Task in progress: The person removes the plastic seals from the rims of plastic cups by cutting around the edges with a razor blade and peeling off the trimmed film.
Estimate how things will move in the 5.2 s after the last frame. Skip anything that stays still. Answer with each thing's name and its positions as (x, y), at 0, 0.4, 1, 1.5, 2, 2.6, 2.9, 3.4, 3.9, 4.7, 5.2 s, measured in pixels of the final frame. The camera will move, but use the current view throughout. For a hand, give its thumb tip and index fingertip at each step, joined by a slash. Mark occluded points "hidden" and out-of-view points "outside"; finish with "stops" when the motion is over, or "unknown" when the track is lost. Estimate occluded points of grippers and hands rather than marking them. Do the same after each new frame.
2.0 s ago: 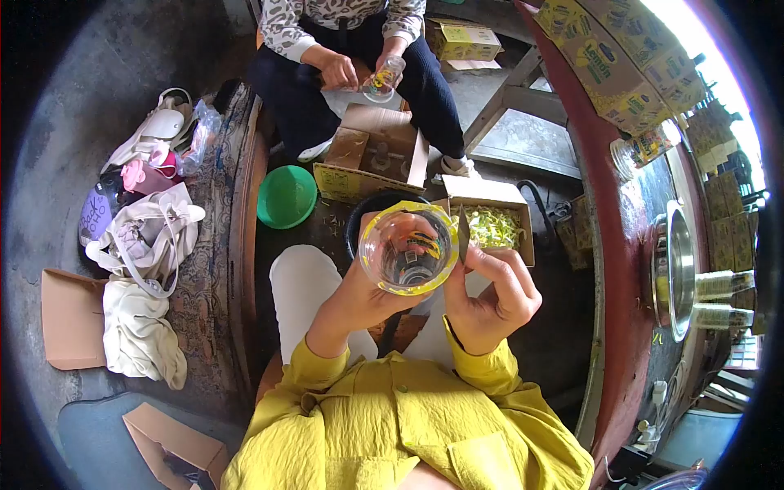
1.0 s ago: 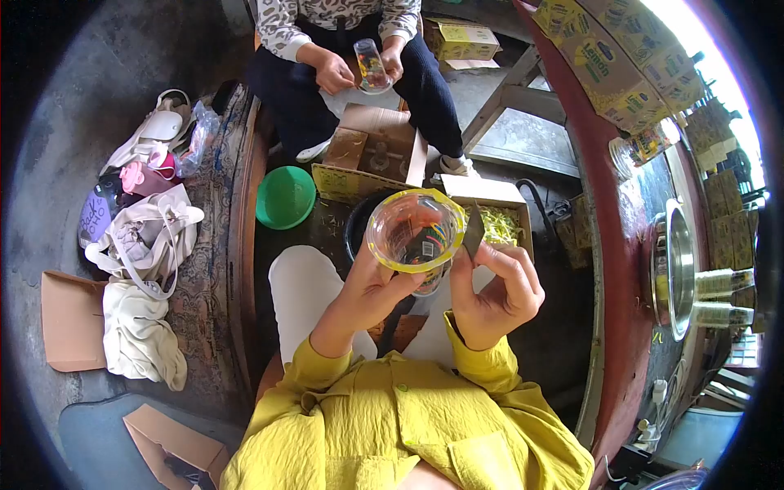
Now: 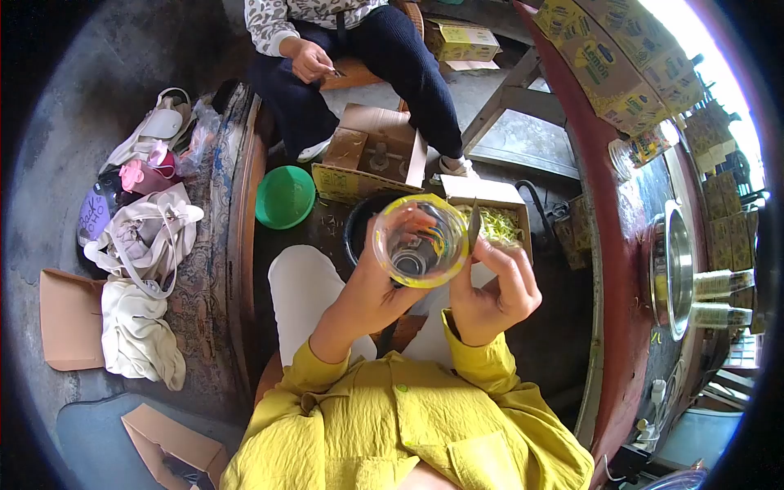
clear plastic cup with yellow seal remnants on the rim: (418, 244) (416, 253) (417, 256) (413, 261) (415, 265) (413, 252) (417, 239) (421, 247) (418, 254) (420, 250) (426, 260)
flat metal razor blade: (474, 227) (472, 228) (471, 235) (465, 237) (464, 233) (473, 230) (473, 236) (476, 233) (475, 238) (476, 247) (483, 234)
left hand: (440, 279)/(412, 205) (437, 295)/(421, 217) (435, 296)/(425, 221) (434, 306)/(425, 222) (442, 305)/(431, 228) (427, 299)/(411, 217) (431, 283)/(417, 201) (439, 288)/(427, 214) (435, 300)/(427, 225) (443, 295)/(431, 218) (445, 305)/(441, 229)
right hand: (463, 243)/(473, 239) (465, 247)/(476, 241) (468, 258)/(476, 240) (466, 257)/(472, 240) (461, 254)/(469, 238) (464, 253)/(477, 239) (466, 254)/(479, 241) (468, 250)/(479, 241) (465, 254)/(478, 245) (469, 261)/(480, 256) (474, 252)/(487, 243)

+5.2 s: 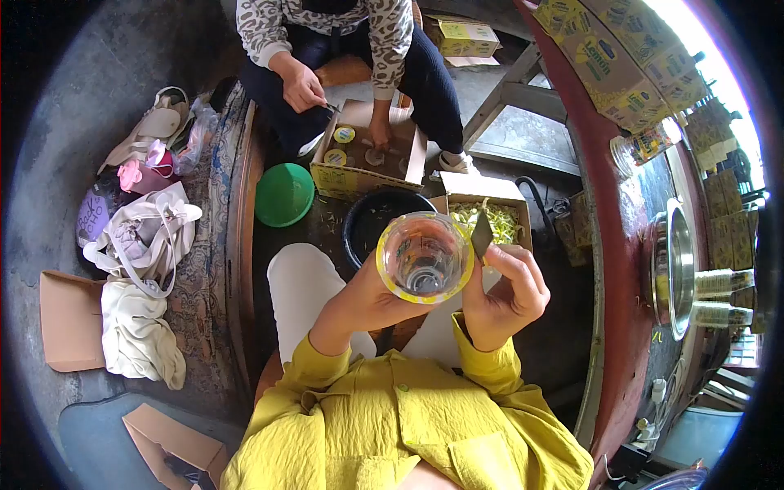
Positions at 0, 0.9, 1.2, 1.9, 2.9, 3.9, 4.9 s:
clear plastic cup with yellow seal remnants on the rim: (424, 260) (413, 248) (414, 248) (414, 251) (415, 249) (404, 250) (418, 229)
flat metal razor blade: (481, 234) (489, 251) (472, 248) (470, 241) (500, 237) hidden hidden
left hand: (443, 305)/(439, 229) (433, 292)/(422, 212) (437, 291)/(421, 212) (433, 295)/(423, 224) (439, 288)/(418, 212) (429, 288)/(407, 215) (437, 259)/(419, 196)
right hand: (472, 251)/(486, 243) (478, 260)/(494, 252) (463, 263)/(476, 255) (464, 254)/(474, 251) (490, 251)/(507, 242) (504, 235)/(517, 215) (518, 227)/(518, 226)

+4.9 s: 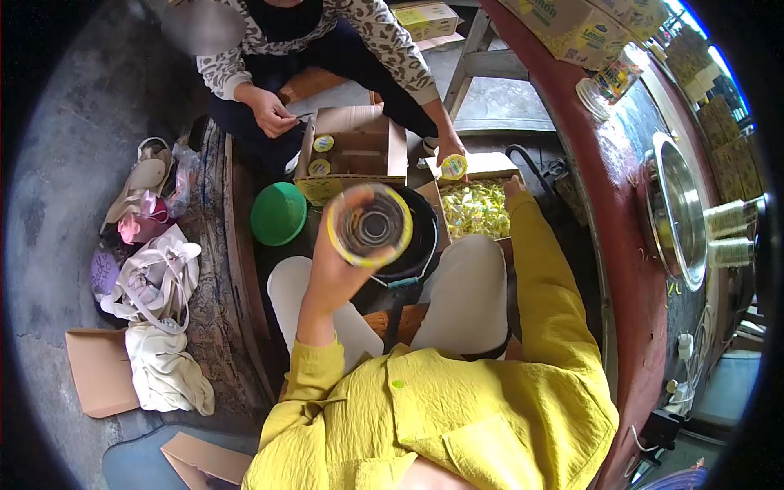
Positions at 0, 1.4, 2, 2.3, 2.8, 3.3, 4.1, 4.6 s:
clear plastic cup with yellow seal remnants on the rim: (370, 225) (382, 228) (459, 108) (617, 17) (621, 67) stops
left hand: (395, 251)/(363, 193) (393, 232)/(377, 229) (463, 117)/(442, 84) unknown
right hand: (509, 198)/(509, 196) (472, 208)/(474, 193) (473, 209)/(475, 193) (472, 209)/(475, 193) (475, 210)/(478, 192) (476, 210)/(478, 192) (470, 200)/(474, 183) (463, 194)/(467, 177)

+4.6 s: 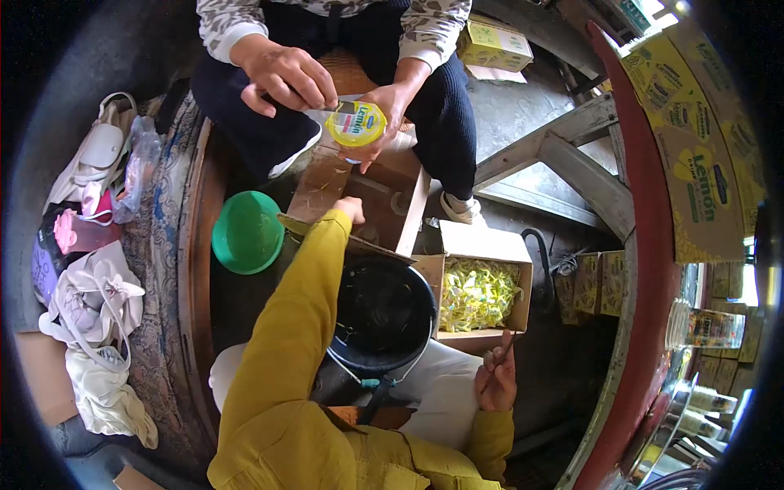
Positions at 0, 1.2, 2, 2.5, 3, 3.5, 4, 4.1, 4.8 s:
flat metal razor blade: (508, 345) (506, 367) (454, 455) (394, 426) (388, 423) (385, 415) (421, 423) (440, 422) (390, 417)
printed plastic cup with yellow Lemon seal: hidden (413, 257) (390, 338) (384, 362) (385, 369) (376, 361) (361, 343) (358, 341) (381, 367)
left hand: (358, 223)/(356, 211) (379, 300)/(391, 280) (397, 393)/(391, 362) (397, 410)/(398, 376) (400, 415)/(398, 381) (389, 406)/(387, 372) (373, 390)/(365, 353) (372, 386)/(364, 350) (388, 409)/(397, 379)
right hand: (497, 370)/(505, 332) (493, 389)/(505, 357) (455, 452)/(467, 447) (421, 440)/(409, 431) (411, 436)/(398, 429) (412, 432)/(394, 420) (442, 436)/(435, 429) (450, 435)/(451, 426) (411, 420)/(400, 419)

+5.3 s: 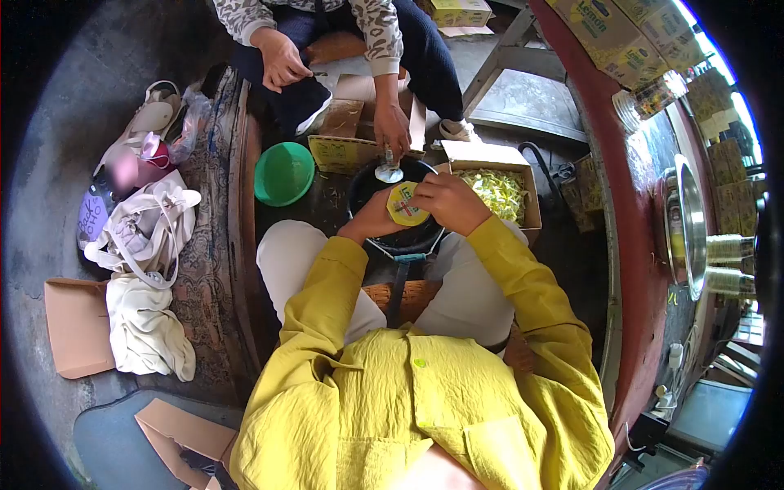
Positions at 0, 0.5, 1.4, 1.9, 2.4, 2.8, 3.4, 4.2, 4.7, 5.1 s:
flat metal razor blade: (410, 203) (414, 198) (441, 176) (495, 170) (497, 171) (493, 176) stops
printed plastic cup with yellow Lemon seal: (407, 205) (408, 205) (406, 203) (388, 209) (379, 218) (381, 216) (394, 188) (392, 235) (395, 237) (399, 230)
left hand: (415, 225)/(417, 193) (415, 227)/(418, 194) (411, 224)/(413, 193) (393, 223)/(387, 204) (388, 230)/(368, 213) (389, 227)/(367, 213) (394, 202)/(383, 178) (386, 239)/(384, 230) (387, 243)/(386, 236) (391, 237)/(387, 231)
right hand: (430, 207)/(416, 203) (432, 203)/(420, 201) (455, 185)/(443, 179) (493, 187)/(499, 171) (494, 186)/(500, 173) (488, 189)/(494, 176) stops

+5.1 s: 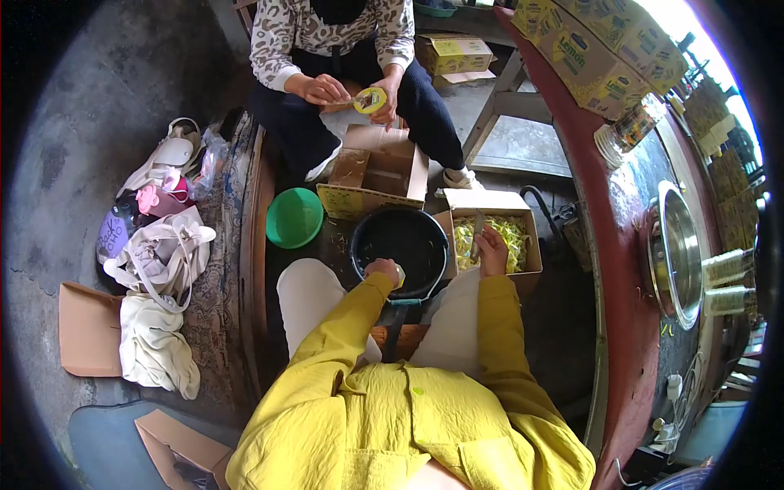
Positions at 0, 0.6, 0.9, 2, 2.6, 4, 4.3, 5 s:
flat metal razor blade: (479, 225) (473, 218) (475, 218) (474, 197) (395, 205) (403, 221) (409, 216) (412, 221)
printed plastic cup with yellow Lemon seal: (397, 276) (391, 276) (396, 277) (394, 216) (376, 237) (386, 243) (388, 244) (400, 248)
left hand: (389, 283)/(386, 277) (383, 284)/(381, 278) (387, 288)/(385, 278) (396, 215)/(391, 202) (392, 274)/(359, 210) (395, 283)/(371, 216) (397, 280)/(372, 215) (408, 300)/(395, 227)
right hand: (476, 236)/(482, 223) (470, 229)/(476, 218) (473, 228)/(478, 218) (467, 219)/(478, 200) (443, 218)/(427, 197) (444, 212)/(443, 189) (455, 200)/(475, 171) (444, 207)/(454, 180)

